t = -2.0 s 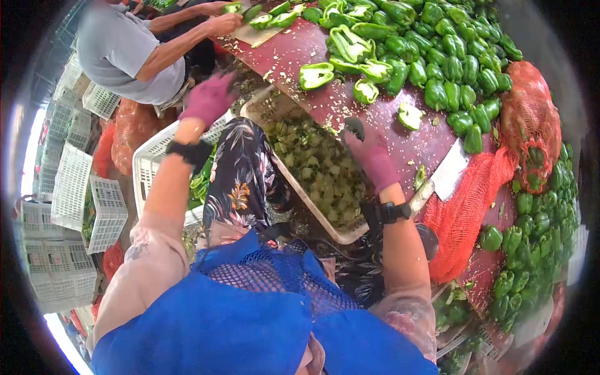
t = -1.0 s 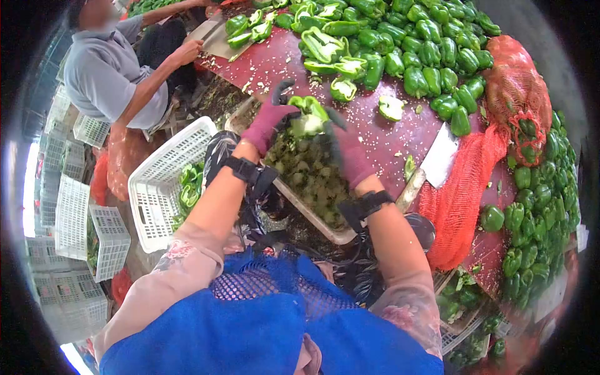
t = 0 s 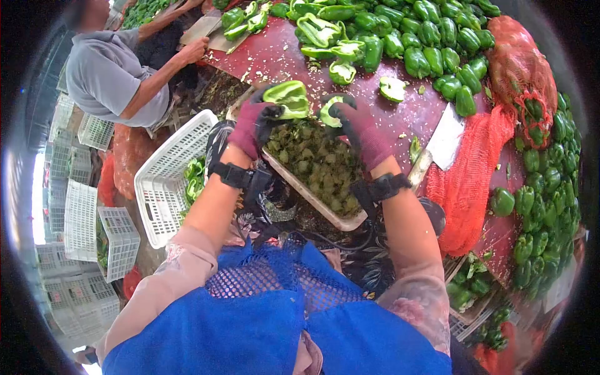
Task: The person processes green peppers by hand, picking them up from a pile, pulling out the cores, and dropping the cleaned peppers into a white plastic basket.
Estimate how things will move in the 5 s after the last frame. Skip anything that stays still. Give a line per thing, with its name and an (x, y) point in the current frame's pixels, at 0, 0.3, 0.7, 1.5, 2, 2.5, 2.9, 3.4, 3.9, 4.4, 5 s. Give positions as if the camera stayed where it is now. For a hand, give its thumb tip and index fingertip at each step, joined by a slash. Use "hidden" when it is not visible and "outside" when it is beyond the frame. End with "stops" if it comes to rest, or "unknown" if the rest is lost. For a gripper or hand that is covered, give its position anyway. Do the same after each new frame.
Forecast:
green pepper half: (392, 89) (392, 89) (387, 85) (341, 106) (335, 109) (310, 105) (256, 86) hidden hidden hidden hidden
green pepper half: (342, 72) (342, 72) (342, 72) (342, 72) (342, 72) (342, 72) (342, 72) (335, 72) (341, 83) (332, 98) (331, 107)
left hand: (283, 107)/(286, 86) (263, 113)/(274, 86) (194, 129)/(188, 110) (330, 105)/(336, 95) (334, 116)/(332, 103) (300, 100)/(305, 93) (247, 97)/(248, 76) (258, 95)/(252, 73) (343, 79)/(337, 60) (321, 105)/(319, 88) (328, 111)/(320, 105)
right hand: (329, 109)/(327, 109) (321, 123)/(323, 113) (386, 92)/(397, 72) (340, 114)/(349, 100) (336, 120)/(345, 103) (338, 105)/(338, 103) (335, 115)/(340, 102) (332, 103)/(333, 87) (351, 102)/(344, 101) (333, 105)/(339, 90) (330, 115)/(343, 87)

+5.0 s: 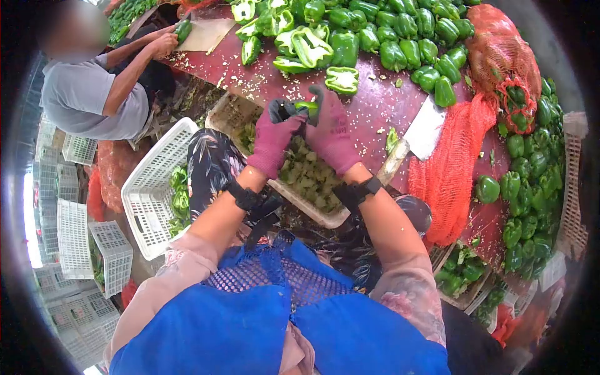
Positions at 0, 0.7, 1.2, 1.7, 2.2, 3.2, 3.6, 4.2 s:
green pepper half: (306, 110) (294, 111) (285, 103) hidden hidden hidden hidden hidden
green pepper half: (341, 80) (341, 80) (341, 80) (322, 85) (328, 97) (304, 112) (291, 117) hidden
left hand: (302, 114)/(295, 108) (278, 111)/(276, 102) (267, 114)/(272, 97) (171, 149)/(163, 131) (327, 102)/(319, 86) (306, 112)/(303, 102) (277, 124)/(289, 98) (264, 72)/(259, 55)
right hand: (305, 117)/(316, 88) (318, 103)/(317, 88) (300, 119)/(306, 108) (334, 93)/(341, 71) (343, 110)/(349, 91) (342, 110)/(348, 101) (316, 125)/(315, 117) (326, 103)/(328, 94)

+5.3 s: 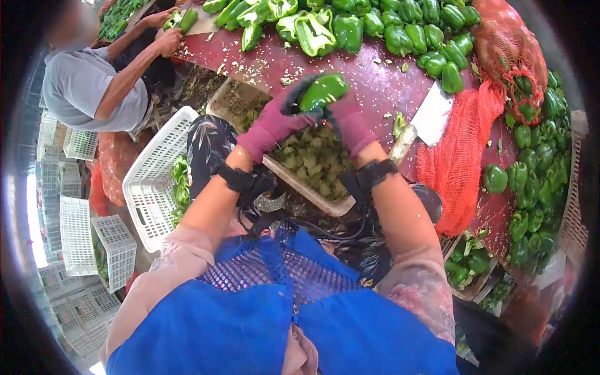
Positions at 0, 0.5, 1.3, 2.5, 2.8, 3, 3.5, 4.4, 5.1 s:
long green pepper half: (323, 92) (309, 80) hidden hidden hidden hidden hidden hidden hidden
large green pepper half: (314, 34) (314, 34) (314, 34) (314, 34) (314, 34) (314, 34) (345, 55) (351, 78) (308, 79)
cleaver with pale handle: (427, 120) (427, 120) (427, 120) (305, 92) (279, 128) (356, 113) (432, 133) stops
left hand: (312, 116)/(309, 75) (290, 96)/(295, 65) (156, 161)/(152, 141) (160, 141)/(151, 124) (166, 145)/(158, 128) (174, 133)/(166, 115) (316, 60)/(316, 33) (341, 87)/(339, 56) (311, 93)/(312, 67)
right hand: (318, 97)/(319, 85) (313, 94)/(311, 79) (294, 122)/(307, 97) (307, 156)/(321, 130) (306, 188)/(312, 155) (351, 169)/(369, 143) (403, 154)/(420, 147) (348, 92)/(364, 78) (327, 87)/(331, 88)

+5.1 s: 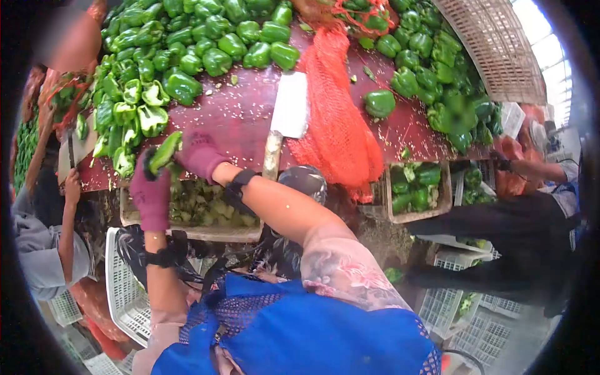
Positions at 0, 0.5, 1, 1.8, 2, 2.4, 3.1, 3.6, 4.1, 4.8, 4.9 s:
large green pepper half: (165, 152) (127, 173) (111, 266) hidden hidden hidden hidden hidden hidden hidden hidden
large green pepper half: (152, 120) (152, 120) (152, 120) (145, 123) (147, 123) (137, 177) (147, 168) (132, 177) (93, 262) hidden hidden
green pepper half: (124, 161) (124, 161) (124, 161) (124, 161) (124, 161) (124, 161) (124, 161) (124, 161) (124, 161) (143, 164) (150, 183)
left hand: (162, 169)/(150, 148) (127, 190)/(116, 175) (105, 266)/(92, 254) (105, 144)/(109, 135) (101, 144)/(105, 136) (116, 158)/(124, 144) (121, 149)/(119, 139) (111, 157)/(120, 146) (89, 253)/(80, 245) (112, 194)/(108, 181) (114, 193)/(119, 176)
right hand: (175, 151)/(182, 147) (166, 184)/(164, 177) (171, 156)/(173, 145) (153, 137)/(147, 112) (150, 141)/(152, 121) (134, 191)/(130, 171) (166, 195)/(167, 169) (136, 196)/(133, 183) (129, 187)/(123, 168) (132, 175)/(143, 163) (133, 192)/(140, 175)

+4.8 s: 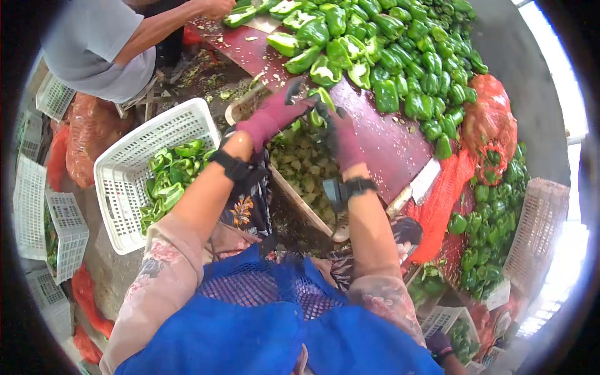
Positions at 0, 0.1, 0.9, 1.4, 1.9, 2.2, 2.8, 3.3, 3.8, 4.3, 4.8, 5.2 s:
green pepper half: (320, 105) (315, 125) (321, 179) (315, 164) hidden hidden hidden hidden hidden hidden hidden hidden
green pepper half: (325, 72) (325, 72) (325, 72) (325, 72) (325, 72) (325, 72) (349, 115) (334, 136) (329, 152) (290, 109) hidden hidden
green pepper half: (338, 53) (338, 53) (338, 53) (338, 53) (338, 53) (338, 53) (338, 53) (338, 53) (338, 53) (338, 53) (338, 67) (358, 118)
left hand: (305, 100)/(302, 84) (311, 104)/(319, 97) (331, 168)/(343, 161) (313, 154)/(320, 150) (211, 121)/(196, 94) (302, 92)/(300, 66) (337, 132)/(339, 111) (343, 119)/(350, 121) (347, 126)/(344, 117) (321, 112)/(335, 72) (329, 77)/(333, 54) (352, 124)/(359, 107)
right hand: (322, 108)/(326, 107) (324, 125)/(330, 116) (318, 202)/(331, 166) (338, 167)/(339, 160) (348, 165)/(354, 150) (368, 134)/(373, 122) (354, 140)/(361, 123) (356, 160)/(353, 137) (357, 149)/(368, 134) (355, 156)/(358, 140) (369, 140)/(377, 122) (367, 139)/(379, 116)

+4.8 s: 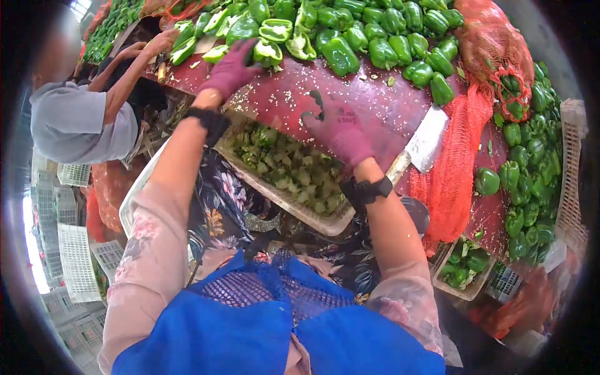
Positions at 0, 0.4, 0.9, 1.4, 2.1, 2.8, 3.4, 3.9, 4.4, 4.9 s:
green pepper half: (267, 53) (301, 95) (289, 113) (275, 134) (249, 125) (251, 111) hidden hidden hidden hidden
long green pepper half: (239, 61) (239, 61) (239, 61) (239, 61) (239, 61) (239, 61) (242, 54) (297, 107) (284, 128) (273, 128)
left hand: (255, 68)/(250, 44) (296, 105)/(298, 83) (271, 110)/(278, 100) (270, 119)/(283, 107) (237, 107)/(244, 104) (258, 125)/(259, 94) (237, 71)/(222, 56) (280, 126)/(287, 101) (271, 106)/(298, 112) (260, 123)/(288, 116)
right hand: (307, 117)/(318, 92) (307, 116)/(316, 84) (282, 131)/(291, 107) (268, 157)/(270, 126) (282, 129)/(276, 132) (285, 144)/(288, 131) (298, 123)/(304, 111) (313, 113)/(322, 102) (309, 127)/(316, 104) (268, 158)/(285, 115)

